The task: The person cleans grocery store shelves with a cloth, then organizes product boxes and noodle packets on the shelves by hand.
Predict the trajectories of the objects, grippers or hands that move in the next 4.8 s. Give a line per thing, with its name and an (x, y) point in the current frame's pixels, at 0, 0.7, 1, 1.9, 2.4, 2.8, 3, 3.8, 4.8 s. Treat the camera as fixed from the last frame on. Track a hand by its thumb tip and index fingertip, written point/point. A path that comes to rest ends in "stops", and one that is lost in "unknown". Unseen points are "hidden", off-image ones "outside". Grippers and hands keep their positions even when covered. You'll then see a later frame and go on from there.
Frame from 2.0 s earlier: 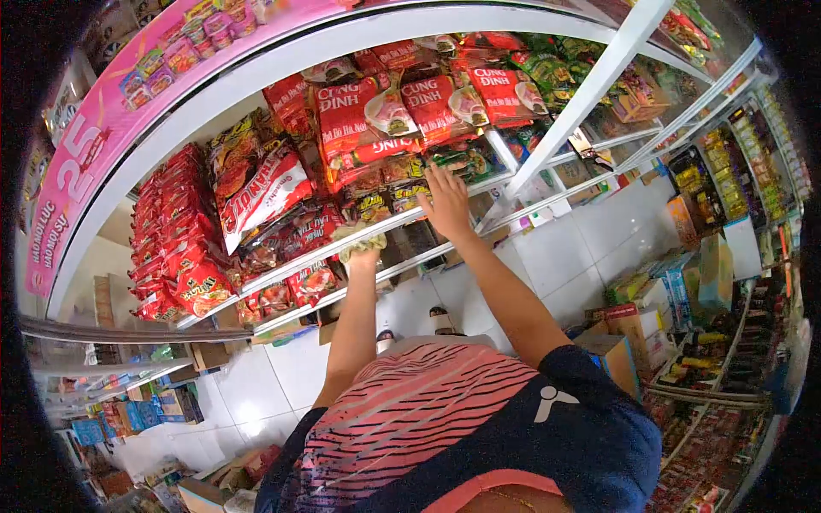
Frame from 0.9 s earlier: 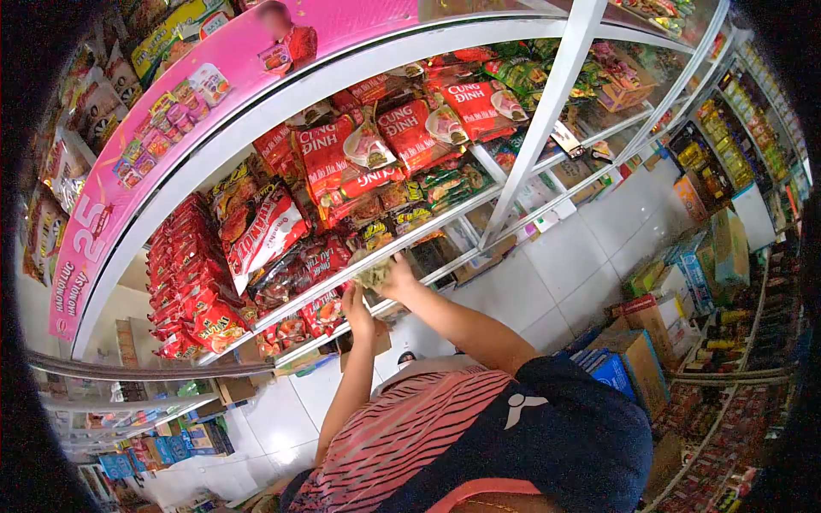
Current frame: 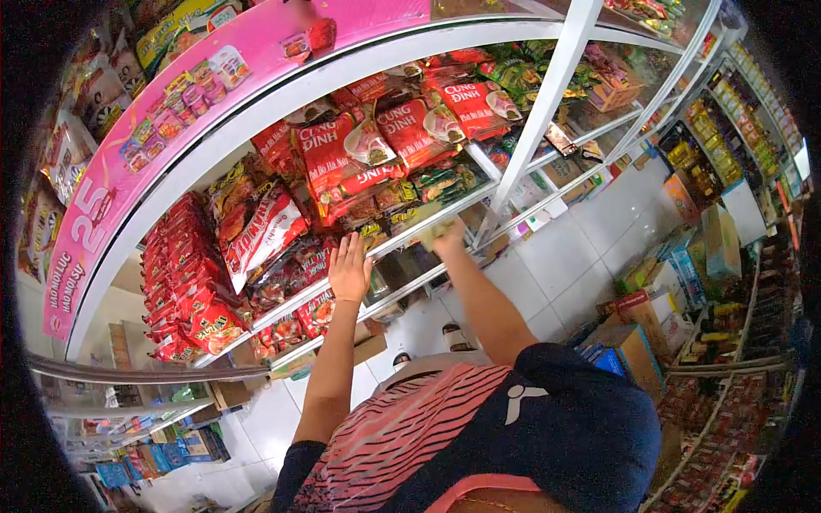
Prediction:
yellow-green cleaning cloth: (437, 228) (436, 232) (426, 238) (448, 225) (458, 219) (449, 188) (432, 191) (448, 180) (367, 239)
right hand: (446, 209)/(439, 218) (439, 206)/(428, 210) (439, 211)/(421, 211) (449, 200)/(443, 203) (471, 202)/(453, 195) (431, 210)/(429, 201) (429, 208)/(429, 203) (427, 201)/(431, 187) (361, 256)/(360, 238)

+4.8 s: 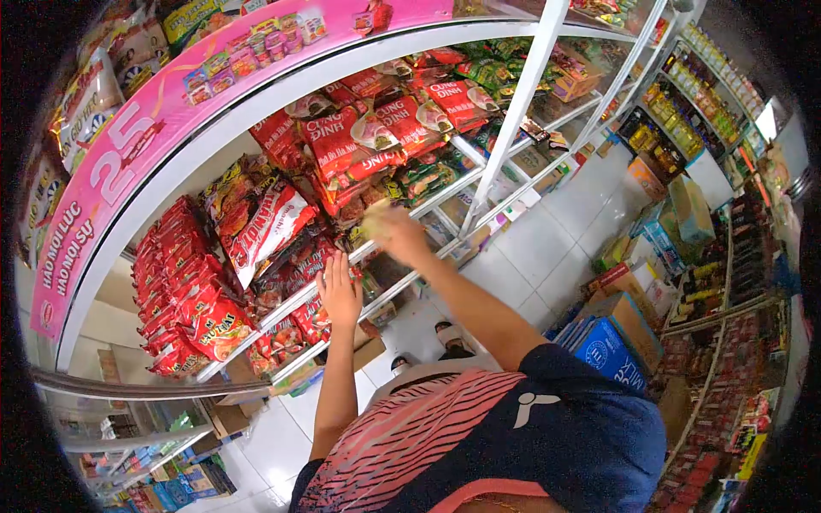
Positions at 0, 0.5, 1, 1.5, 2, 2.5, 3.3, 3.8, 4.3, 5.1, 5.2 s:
yellow-green cleaning cloth: (377, 219) (350, 244) (409, 191) (433, 170) (409, 186) (373, 211) (447, 160) (416, 175) (390, 211) (455, 154) (440, 163)
right hand: (373, 236)/(370, 220) (353, 261)/(348, 247) (402, 201)/(406, 201) (424, 182)/(421, 175) (410, 202)/(404, 198) (375, 230)/(371, 222) (441, 175)/(436, 168) (422, 193)/(410, 185) (403, 222)/(391, 217) (448, 171)/(443, 159) (437, 179)/(429, 168)

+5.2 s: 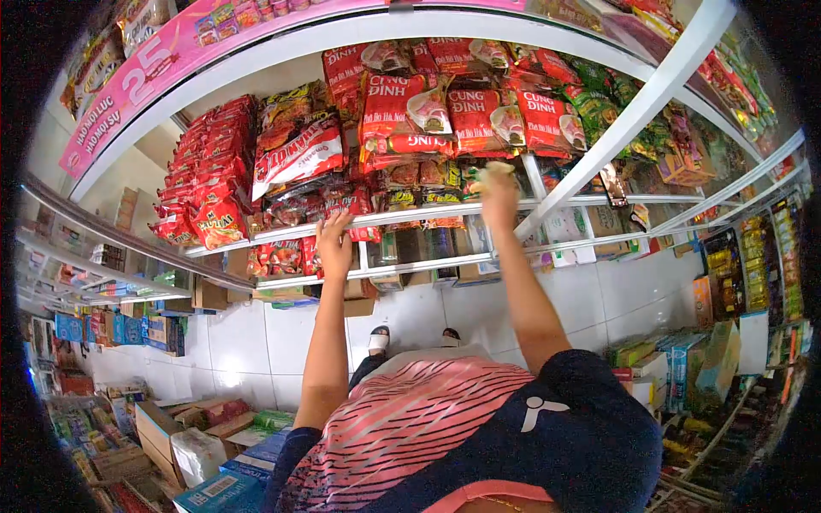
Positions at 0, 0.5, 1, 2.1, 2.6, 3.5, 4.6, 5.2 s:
yellow-green cleaning cloth: (494, 174) (542, 72) outside (89, 136) (82, 155) (72, 159) outside (77, 151)
left hand: (345, 234)/(351, 216) (346, 220)/(351, 208) (416, 33)/outside (95, 124)/(90, 125) (94, 128)/(79, 137) (78, 138)/(77, 139) (71, 121)/(71, 113) (72, 168)/(78, 158)
right hand: (484, 188)/(481, 174) (509, 90)/(527, 65) (480, 0)/outside (580, 175)/(585, 171) (530, 224)/(550, 209) outside outside (79, 182)/(77, 175)

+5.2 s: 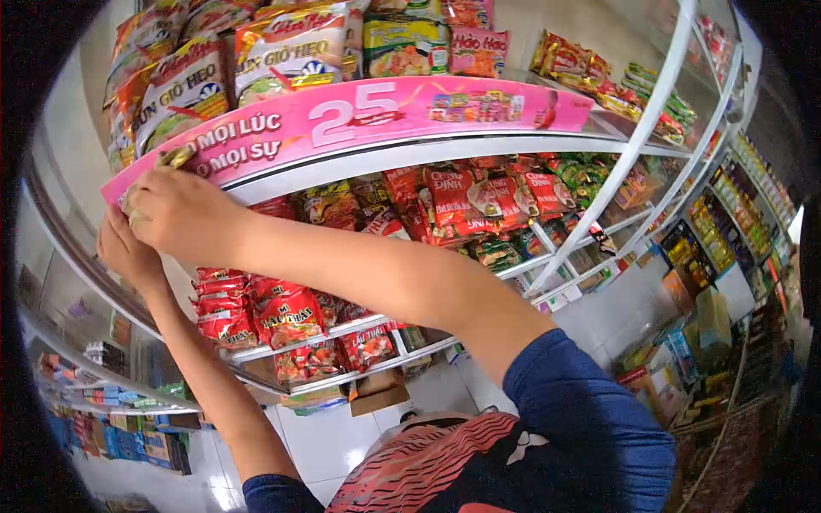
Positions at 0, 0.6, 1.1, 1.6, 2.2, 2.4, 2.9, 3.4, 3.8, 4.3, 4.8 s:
yellow-green cleaning cloth: (156, 177) (563, 105) (596, 317) (608, 388) (586, 426) (611, 448) (611, 431) (642, 468) (624, 432) (624, 437) (623, 500)
left hand: (112, 210)/(118, 203) (111, 218)/(109, 209) (477, 277)/(480, 264) (713, 431)/(705, 439) (628, 391)/(622, 393) (624, 384)/(620, 384) (609, 414)/(610, 411) (606, 416)/(610, 411) (600, 411)/(603, 410) (599, 410)/(600, 409) (606, 413)/(607, 410)
right hand: (154, 226)/(150, 215) (551, 108)/(556, 102) (591, 320)/(599, 309) (605, 388)/(609, 384) (592, 426)/(591, 428) (615, 446)/(613, 449) (608, 421)/(615, 425) (636, 463)/(644, 467) (621, 429)/(627, 429) (621, 438)/(626, 438) (619, 488)/(626, 491)

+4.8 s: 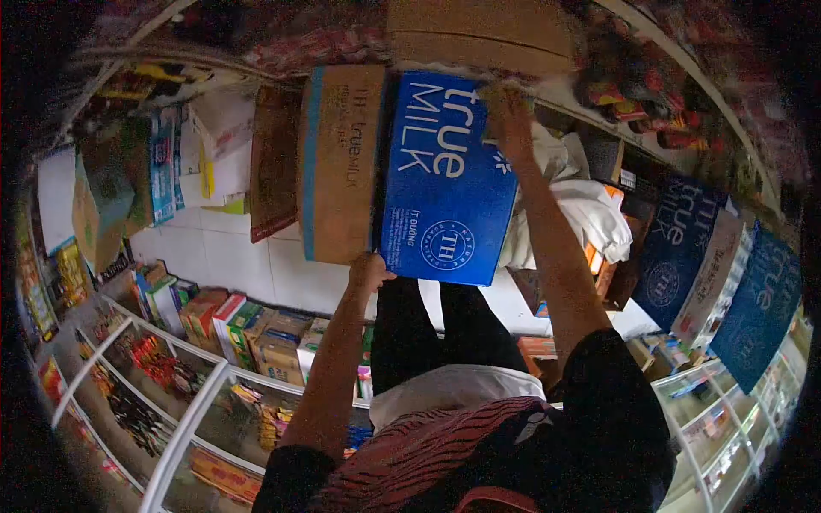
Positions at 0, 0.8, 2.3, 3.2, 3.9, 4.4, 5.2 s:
yellow-green cleaning cloth: (502, 100) (517, 140) (530, 110) (516, 198) (438, 285) (398, 244) (334, 184)
left hand: (394, 273)/(385, 271) (392, 273)/(382, 276) (465, 219)/(436, 154) (472, 218)/(442, 156) (467, 209)/(449, 158) (414, 264)/(399, 251) (380, 194)/(370, 169)
right hand: (484, 133)/(479, 107) (509, 163)/(517, 138) (531, 113)/(532, 104) (514, 190)/(517, 184) (453, 270)/(438, 261) (412, 259)/(397, 250) (399, 198)/(402, 176)

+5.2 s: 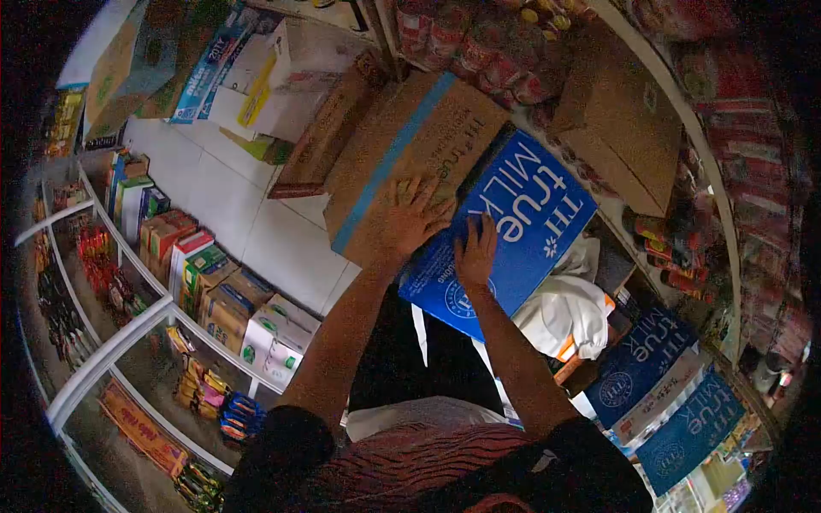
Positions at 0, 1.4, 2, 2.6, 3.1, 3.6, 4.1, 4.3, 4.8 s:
yellow-green cleaning cloth: (408, 194) (424, 92) (349, 221) (345, 262) (445, 258) (436, 239) (545, 150) (482, 209) (560, 202)
left hand: (448, 227)/(452, 200) (429, 79)/(436, 71) (344, 215)/(352, 210) (335, 248)/(348, 236) (421, 279)/(423, 266) (417, 300)/(400, 294) (414, 300)/(397, 296) stops
right hand: (457, 237)/(471, 219) (407, 151)/(427, 129) (407, 150)/(428, 127) (438, 215)/(445, 194) (436, 273)/(439, 253) (432, 257)/(434, 232) (537, 165)/(552, 147) (478, 225)/(481, 206) (545, 224)/(551, 202)

